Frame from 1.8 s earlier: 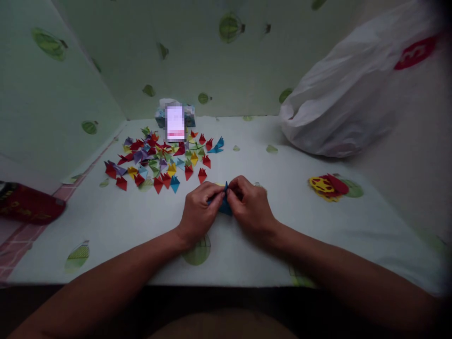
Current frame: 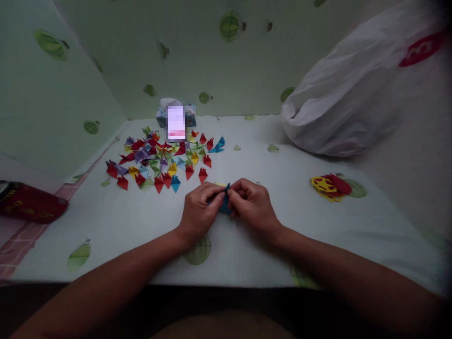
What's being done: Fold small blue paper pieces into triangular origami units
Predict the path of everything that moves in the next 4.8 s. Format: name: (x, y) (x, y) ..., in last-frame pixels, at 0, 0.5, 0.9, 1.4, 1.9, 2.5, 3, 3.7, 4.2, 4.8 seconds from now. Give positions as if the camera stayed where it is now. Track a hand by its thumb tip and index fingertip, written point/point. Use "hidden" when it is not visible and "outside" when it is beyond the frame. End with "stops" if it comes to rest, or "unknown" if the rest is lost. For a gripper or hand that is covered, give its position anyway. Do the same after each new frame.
small blue folded origami paper: (227, 192) (224, 192) (224, 193) (224, 194) (224, 196) (225, 201) (225, 203) (226, 205) (220, 192) (224, 196)
left hand: (223, 193)/(229, 194) (223, 190)/(223, 189) (225, 191)/(225, 191) (226, 192)/(226, 192) (227, 193)/(226, 195) (229, 197)/(228, 201) (230, 201)/(228, 204) (232, 204)/(229, 207) (224, 190)/(222, 193) (227, 195)/(223, 195)

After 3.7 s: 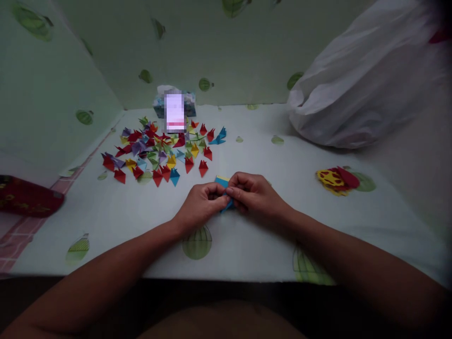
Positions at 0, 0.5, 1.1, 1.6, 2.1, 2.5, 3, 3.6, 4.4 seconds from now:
small blue folded origami paper: (227, 200) (221, 186) (225, 190) (222, 187) (222, 183) (222, 184) (224, 187) (224, 191) (229, 192)
left hand: (233, 198)/(230, 201) (225, 184)/(223, 186) (228, 188)/(223, 189) (225, 185)/(219, 187) (223, 180)/(220, 183) (224, 182)/(219, 184) (228, 183)/(227, 190) (229, 185)/(226, 193) (233, 197)/(233, 193)
right hand: (221, 191)/(232, 195) (222, 186)/(231, 191) (223, 190)/(232, 193) (219, 194)/(231, 201) (219, 194)/(230, 201) (218, 195)/(229, 202) (224, 185)/(231, 189) (224, 186)/(232, 190) (228, 183)/(234, 189)

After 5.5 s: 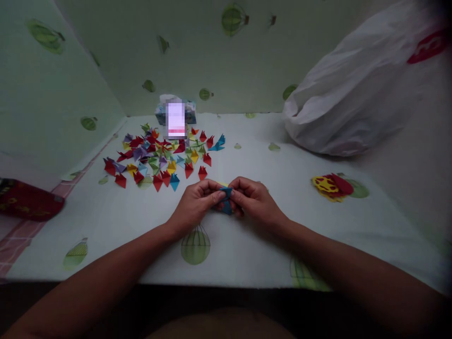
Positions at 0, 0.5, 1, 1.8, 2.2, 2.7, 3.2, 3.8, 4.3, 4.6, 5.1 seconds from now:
left hand: (228, 193)/(224, 192) (225, 193)/(222, 182) (222, 192)/(222, 190) (223, 190)/(213, 183) (225, 191)/(220, 196) (231, 204)/(227, 206) (219, 182)/(216, 188) (221, 187)/(217, 190) (223, 186)/(221, 190) (220, 185)/(220, 193) (226, 192)/(225, 195)

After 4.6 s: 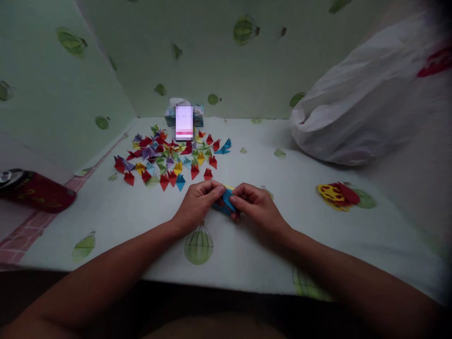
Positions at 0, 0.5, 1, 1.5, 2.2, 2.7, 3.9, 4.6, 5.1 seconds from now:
small blue folded origami paper: (229, 199) (231, 202) (230, 203) (231, 204) (231, 206) (231, 208) (231, 213) (229, 198) (228, 201)
left hand: (226, 187)/(226, 195) (232, 194)/(231, 198) (232, 195)/(232, 198) (232, 196)/(232, 198) (232, 197)/(232, 201) (233, 201)/(232, 203) (235, 206)/(231, 209) (232, 193)/(226, 194) (231, 193)/(223, 199)
right hand: (228, 198)/(234, 203) (232, 189)/(235, 198) (232, 192)/(236, 199) (230, 193)/(236, 199) (228, 194)/(238, 201) (229, 195)/(238, 202) (227, 199)/(236, 202) (223, 202)/(231, 208) (226, 199)/(230, 210)

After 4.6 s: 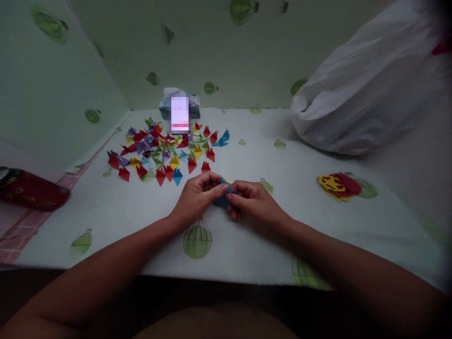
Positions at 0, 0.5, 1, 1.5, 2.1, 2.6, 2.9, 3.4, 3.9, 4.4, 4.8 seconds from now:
small blue folded origami paper: (227, 191) (226, 195) (225, 194) (227, 190) (224, 190) (229, 180) (226, 186) stops
left hand: (230, 187)/(224, 187) (229, 186)/(220, 193) (227, 184)/(219, 191) (228, 185)/(219, 193) (224, 181)/(219, 192) (226, 183)/(234, 172) (228, 186)/(230, 184) (228, 186)/(226, 184) (229, 190)/(224, 183) (227, 188)/(222, 180) (228, 189)/(225, 184)
right hand: (221, 196)/(230, 202) (224, 193)/(229, 204) (224, 193)/(227, 203) (220, 198)/(227, 203) (221, 198)/(229, 205) (231, 191)/(235, 197) (231, 197)/(232, 209) (225, 189)/(234, 198) (229, 188)/(235, 184) stops

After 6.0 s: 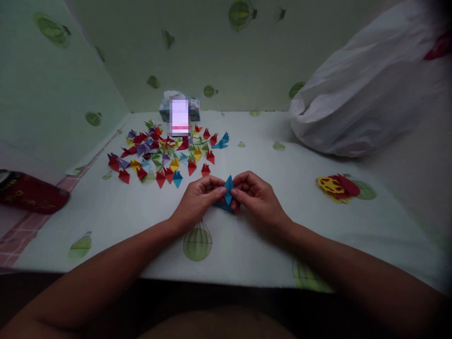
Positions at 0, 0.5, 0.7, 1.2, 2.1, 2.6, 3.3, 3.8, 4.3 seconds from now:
left hand: (229, 189)/(226, 187) (230, 192)/(223, 193) (228, 186)/(226, 193) (228, 187)/(225, 192) (232, 193)/(226, 198) (232, 193)/(224, 198) (230, 193)/(221, 192) (229, 192)/(221, 186) (228, 192)/(222, 186)
right hand: (228, 190)/(233, 188) (230, 190)/(235, 186) (230, 191)/(235, 186) (226, 194)/(232, 200) (228, 191)/(233, 197) (229, 191)/(235, 198) (231, 189)/(236, 190) (230, 190)/(233, 190) (231, 190)/(232, 185)

